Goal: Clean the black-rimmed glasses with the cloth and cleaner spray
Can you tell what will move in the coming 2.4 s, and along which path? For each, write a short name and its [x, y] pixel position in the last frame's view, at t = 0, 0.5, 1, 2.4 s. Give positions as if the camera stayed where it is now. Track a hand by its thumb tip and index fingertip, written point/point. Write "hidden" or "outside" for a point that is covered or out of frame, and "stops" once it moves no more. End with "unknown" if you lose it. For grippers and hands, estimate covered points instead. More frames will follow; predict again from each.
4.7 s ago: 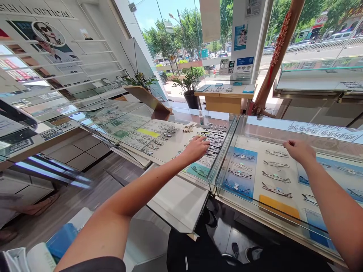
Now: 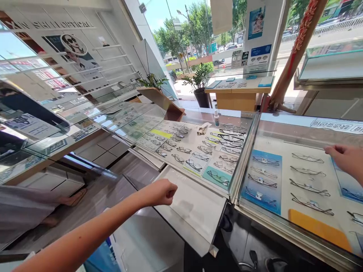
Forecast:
left hand: [167, 196]/[168, 197] [225, 146]/[220, 150] [229, 145]/[229, 141] [227, 140]/[229, 139]

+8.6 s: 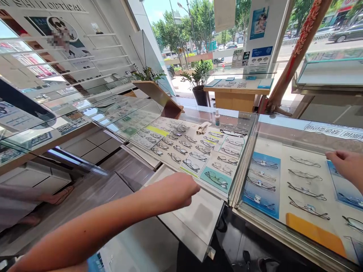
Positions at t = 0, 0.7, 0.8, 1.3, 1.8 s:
black-rimmed glasses: [233, 132] [236, 131] [236, 131] [230, 134] [198, 192]
left hand: [184, 194]/[184, 198] [230, 131]/[232, 130] [230, 132]/[233, 130] [227, 131]/[231, 132] [189, 182]/[197, 180]

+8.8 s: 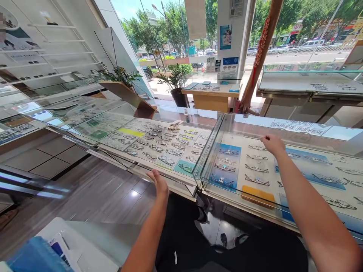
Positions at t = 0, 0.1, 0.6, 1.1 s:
glass display case door: [156, 180] [156, 176] [152, 162] [161, 162]
left hand: [169, 168]/[158, 165] [172, 166]/[163, 161] [155, 160]/[139, 155] [175, 128]/[175, 126]

